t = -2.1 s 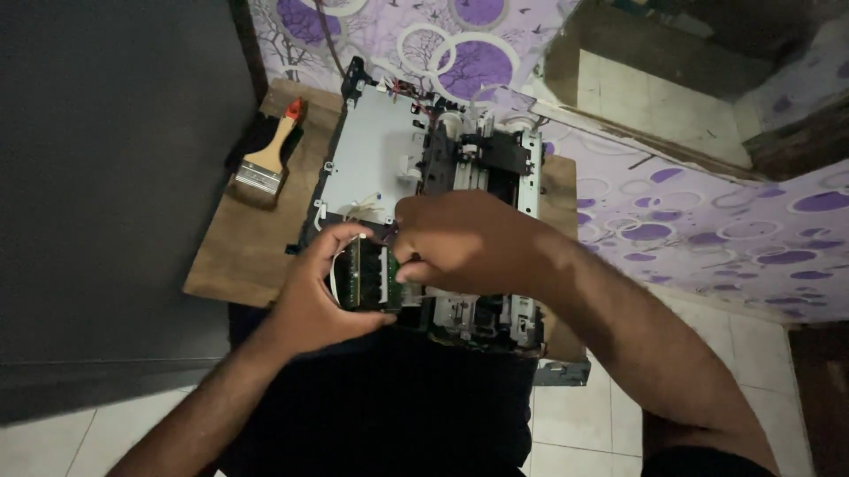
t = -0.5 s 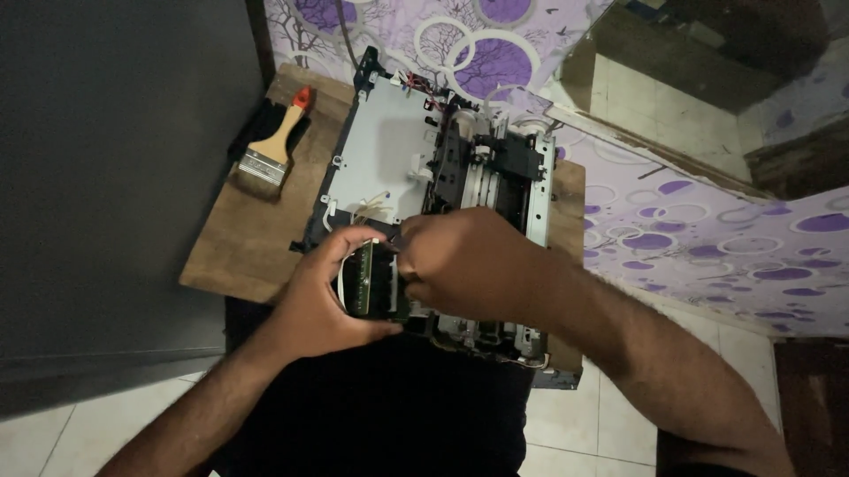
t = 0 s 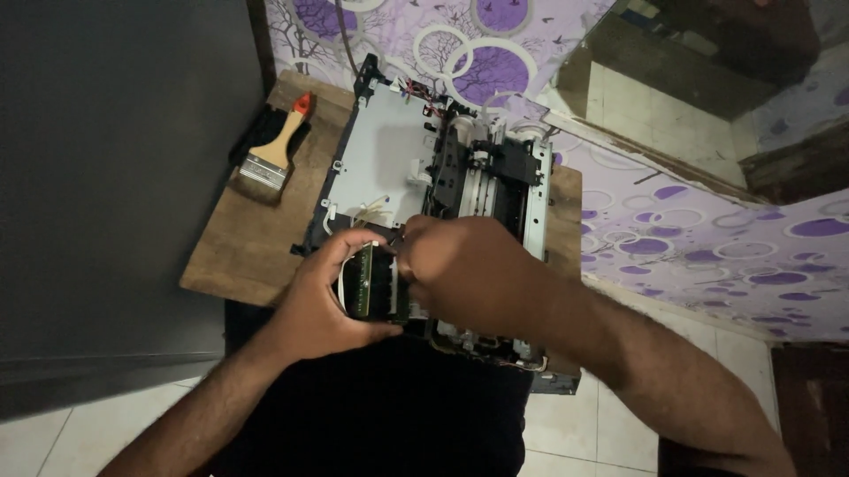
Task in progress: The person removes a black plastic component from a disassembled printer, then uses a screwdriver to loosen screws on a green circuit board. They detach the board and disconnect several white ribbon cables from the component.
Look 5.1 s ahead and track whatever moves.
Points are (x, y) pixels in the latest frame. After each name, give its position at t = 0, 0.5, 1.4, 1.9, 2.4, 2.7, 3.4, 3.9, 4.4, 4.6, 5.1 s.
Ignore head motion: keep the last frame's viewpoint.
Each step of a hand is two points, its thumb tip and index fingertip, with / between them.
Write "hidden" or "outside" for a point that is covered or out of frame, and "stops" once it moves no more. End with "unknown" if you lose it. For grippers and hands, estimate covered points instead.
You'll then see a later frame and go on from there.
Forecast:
black plastic print head assembly with ink dampers: (379, 282) (399, 295) (401, 290) (407, 289) (406, 288) (403, 285) (398, 280) (398, 282) (401, 281) (394, 278) (392, 279)
black and red screwdriver: hidden hidden (594, 232) (562, 273) (557, 261) stops
small green circuit board: (402, 299) (407, 294) (408, 289) (409, 288) stops
left hand: (400, 335)/(382, 244) (403, 333)/(383, 247) (405, 326)/(389, 248) (407, 328)/(388, 241) (405, 327)/(386, 241) (400, 329)/(383, 242) (400, 325)/(383, 237) (399, 325)/(382, 239) (402, 324)/(385, 231) (396, 315)/(386, 233) (391, 301)/(388, 235)
right hand: (400, 296)/(416, 276) (449, 220)/(453, 227) (561, 178)/(551, 170) (561, 219)/(556, 215) (638, 263)/(639, 254) (666, 419)/(612, 339) (639, 414)/(586, 341) (645, 402)/(588, 347) (500, 394)/(530, 283) (407, 367)/(407, 230) (406, 329)/(394, 229)

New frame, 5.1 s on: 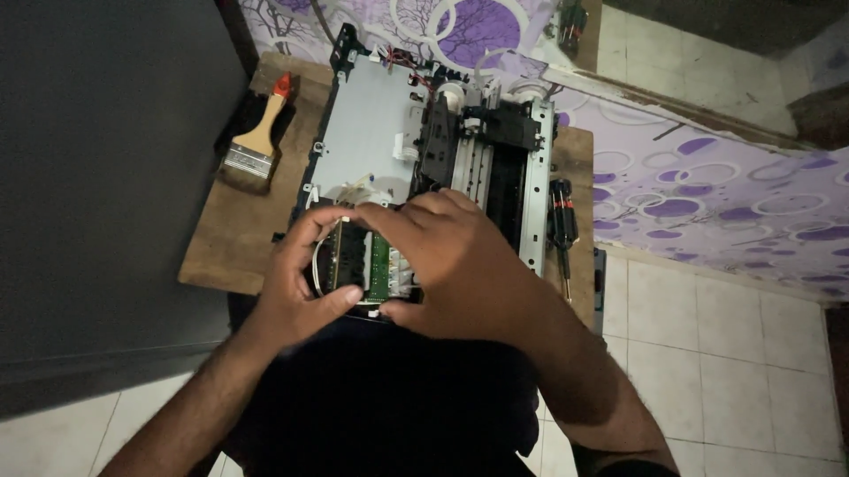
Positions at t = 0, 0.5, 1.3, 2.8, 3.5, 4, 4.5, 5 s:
left hand: (361, 289)/(357, 219) (359, 283)/(356, 216) (361, 284)/(358, 215) (355, 270)/(357, 208) (350, 263)/(356, 200) (348, 261)/(353, 200) (357, 263)/(357, 201) (357, 266)/(357, 194)
right hand: (384, 315)/(360, 212) (382, 316)/(390, 227) (378, 334)/(378, 225) (385, 309)/(386, 224) (380, 312)/(386, 223) (381, 310)/(383, 224) (383, 315)/(386, 226) (379, 307)/(388, 226)

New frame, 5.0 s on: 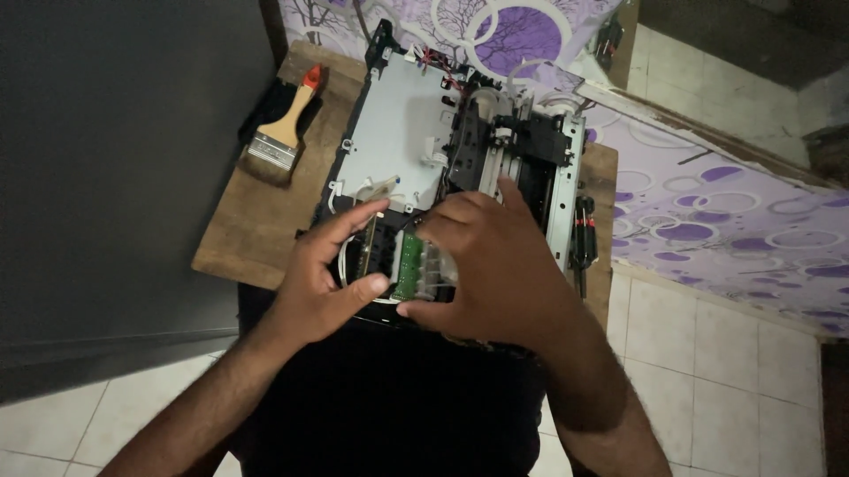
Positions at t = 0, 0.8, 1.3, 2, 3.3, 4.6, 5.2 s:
black plastic print head assembly with ink dampers: (393, 260) (391, 247) (392, 247) (390, 241) (398, 244) stops
left hand: (389, 278)/(390, 201) (383, 249)/(385, 191) (399, 247)/(393, 198) (393, 246)/(398, 205) (386, 286)/(403, 201) (379, 282)/(396, 198) (380, 280)/(399, 196)
right hand: (402, 319)/(417, 236) (416, 291)/(452, 233) (396, 283)/(402, 302) (386, 291)/(411, 287) (406, 292)/(418, 291) (402, 276)/(410, 279) (417, 286)/(424, 285)

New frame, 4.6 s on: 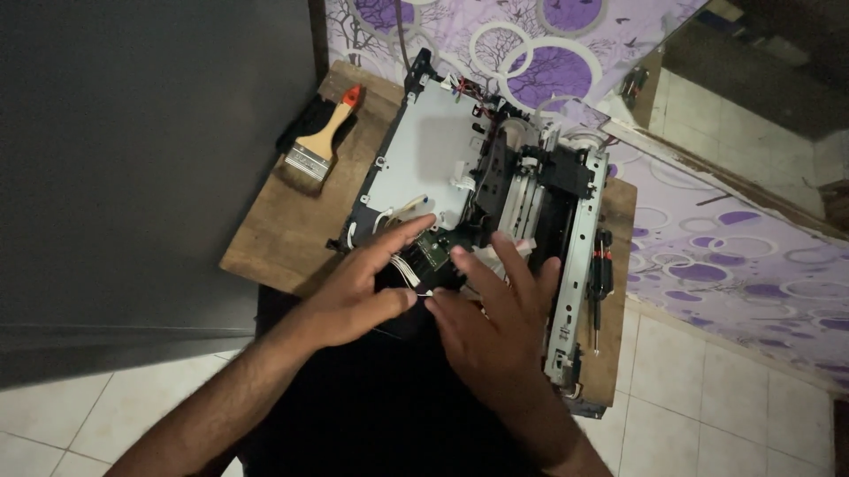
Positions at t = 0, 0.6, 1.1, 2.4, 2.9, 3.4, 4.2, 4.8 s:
left hand: (413, 296)/(434, 217) (414, 295)/(437, 216) (416, 292)/(437, 220) (403, 283)/(437, 218) (413, 280)/(438, 221) (404, 273)/(434, 216) (412, 272)/(437, 223) (410, 278)/(446, 233)
right hand: (433, 293)/(442, 296) (447, 303)/(454, 304) (427, 292)/(434, 303) (436, 298)/(447, 307) (425, 306)/(439, 307) (432, 303)/(435, 304) (446, 306)/(451, 317) (440, 308)/(443, 318)

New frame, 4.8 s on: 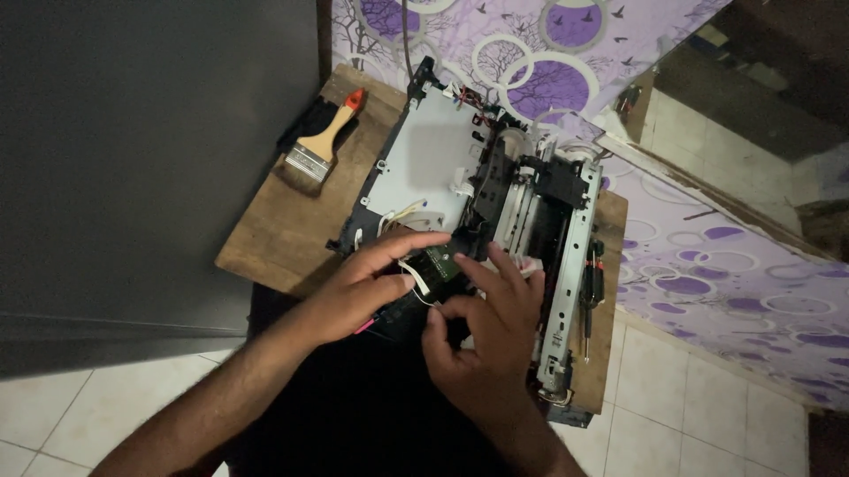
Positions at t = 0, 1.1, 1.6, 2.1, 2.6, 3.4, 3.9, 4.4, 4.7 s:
left hand: (413, 280)/(448, 236) (410, 285)/(450, 236) (425, 302)/(454, 240) (426, 283)/(453, 249) (417, 305)/(451, 245) (417, 288)/(452, 250) (411, 299)/(419, 290) (418, 290)/(427, 287) (416, 291)/(434, 283)
right hand: (440, 310)/(444, 320) (439, 308)/(443, 324) (449, 310)/(450, 311) (432, 320)/(434, 323) (450, 313)/(444, 325) (451, 310)/(449, 315) (459, 325)/(460, 328) (435, 324)/(444, 321) (438, 316)/(445, 317)

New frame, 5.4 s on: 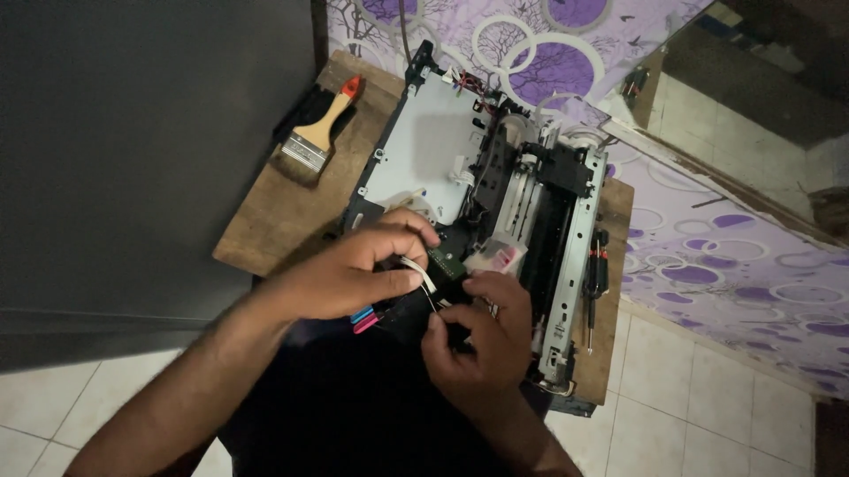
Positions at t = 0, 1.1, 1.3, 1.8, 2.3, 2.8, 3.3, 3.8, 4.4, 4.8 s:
small green circuit board: hidden hidden hidden (468, 273) (468, 272) (477, 279) (478, 281) (481, 312) (465, 342) (469, 342)
left hand: (422, 278)/(416, 285) (435, 298)/(447, 243) (433, 307)/(451, 249) (426, 307)/(449, 242) (418, 305)/(442, 231) (432, 312)/(452, 248) (426, 318)/(449, 250) (427, 309)/(448, 232) (424, 314)/(443, 238) (433, 313)/(455, 236)
right hand: (441, 312)/(447, 317) (448, 306)/(454, 313) (451, 312)/(461, 312) (472, 306)/(489, 300) (449, 329)/(485, 275) (460, 336)/(462, 213) (464, 335)/(461, 222) (459, 320)/(503, 290) (472, 341)/(487, 323) (455, 326)/(479, 267)

